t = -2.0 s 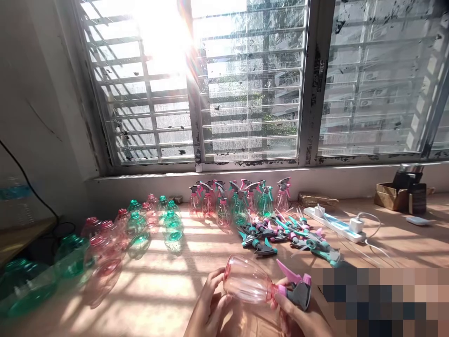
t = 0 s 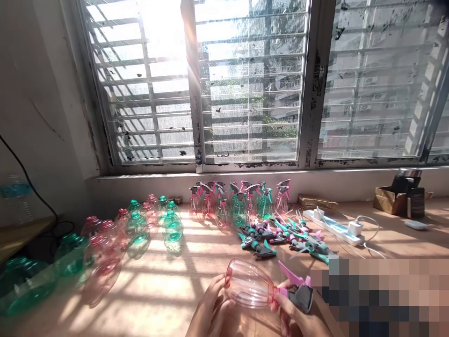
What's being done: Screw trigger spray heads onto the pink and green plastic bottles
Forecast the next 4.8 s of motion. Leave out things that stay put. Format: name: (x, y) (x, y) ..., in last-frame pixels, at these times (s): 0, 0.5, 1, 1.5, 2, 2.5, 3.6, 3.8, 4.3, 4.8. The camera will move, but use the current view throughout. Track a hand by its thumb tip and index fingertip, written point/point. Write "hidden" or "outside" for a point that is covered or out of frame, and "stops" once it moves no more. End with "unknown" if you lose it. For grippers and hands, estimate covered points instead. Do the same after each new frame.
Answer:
left hand: (227, 302)/(230, 281) (228, 302)/(231, 281) (231, 305)/(232, 283) (231, 304)/(230, 278) (231, 302)/(230, 275) (232, 304)/(231, 281) (234, 306)/(233, 288) (229, 300)/(230, 293) (231, 304)/(230, 294) (231, 304)/(233, 284)

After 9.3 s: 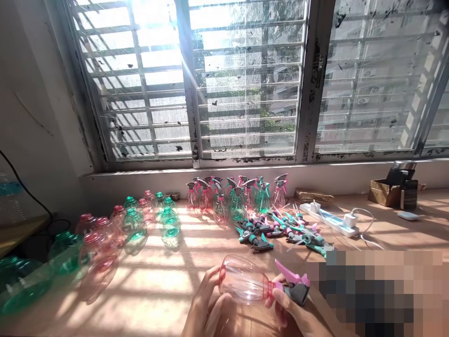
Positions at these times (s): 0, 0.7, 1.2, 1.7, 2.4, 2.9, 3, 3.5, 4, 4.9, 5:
left hand: (227, 295)/(229, 275) (229, 293)/(230, 271) (227, 296)/(228, 274) (229, 294)/(228, 278) (236, 306)/(231, 273) (230, 304)/(228, 271) (227, 301)/(224, 269) (232, 313)/(227, 276) (230, 299)/(229, 279) (223, 290)/(228, 274) (224, 288)/(230, 276)
right hand: (277, 288)/(270, 309) (276, 288)/(271, 310) (276, 288)/(270, 302) (274, 286)/(274, 303) (277, 287)/(271, 305) (278, 285)/(274, 306) (276, 293)/(272, 310) (278, 288)/(271, 298) (276, 284)/(272, 302) (274, 299)/(276, 310) (274, 298)/(272, 310)

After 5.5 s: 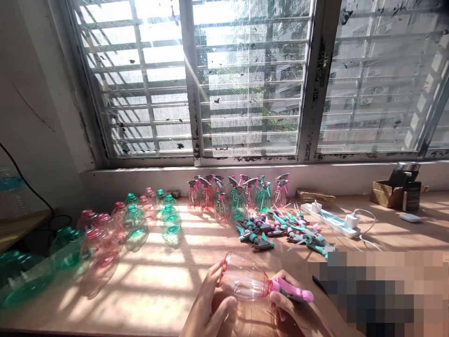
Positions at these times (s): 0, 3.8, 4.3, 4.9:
pink plastic bottle: (245, 277) (203, 208) stops
pink and grey spray head: (291, 291) (203, 189) stops
left hand: (228, 297)/(227, 267) (207, 215)/(204, 211) (211, 219)/(206, 213) (172, 219)/(161, 216)
right hand: (274, 291)/(272, 298) (267, 286)/(264, 275) (266, 288)/(266, 294) (265, 287)/(263, 291)

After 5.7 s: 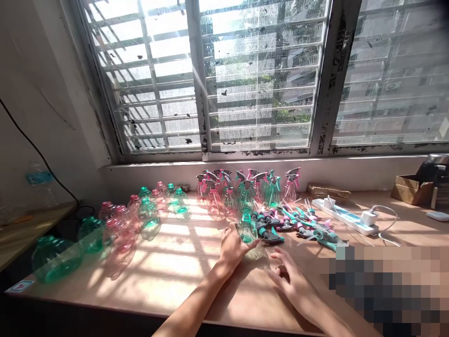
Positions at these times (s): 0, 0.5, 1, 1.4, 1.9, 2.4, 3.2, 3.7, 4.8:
green plastic bottle: (246, 234) (233, 279) (226, 251) (222, 250) (240, 264) (251, 266) (256, 270) (257, 269) (256, 276)
teal and grey spray head: (272, 239) (271, 241) (295, 274) (302, 283) (294, 282) (294, 284) (299, 284) stops
left hand: (253, 234)/(247, 226) (237, 293)/(219, 253) (218, 264)/(220, 233) (214, 265)/(216, 235) (238, 281)/(228, 239) (241, 277)/(237, 246) unknown
right hand: (271, 269)/(269, 253) (271, 260)/(263, 248) (298, 269)/(293, 260) (300, 275)/(293, 272) (285, 274)/(285, 270) (283, 278)/(282, 266) (284, 278)/(286, 271) (283, 280)/(282, 272) (283, 284)/(281, 275)

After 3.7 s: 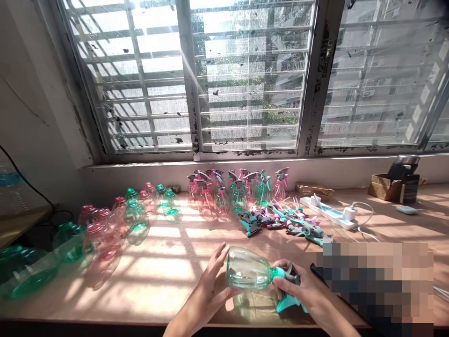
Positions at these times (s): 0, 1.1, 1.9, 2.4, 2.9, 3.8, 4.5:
left hand: (235, 288)/(229, 249) (240, 308)/(231, 249) (238, 301)/(226, 247) (236, 298)/(224, 246) (238, 302)/(226, 246) stops

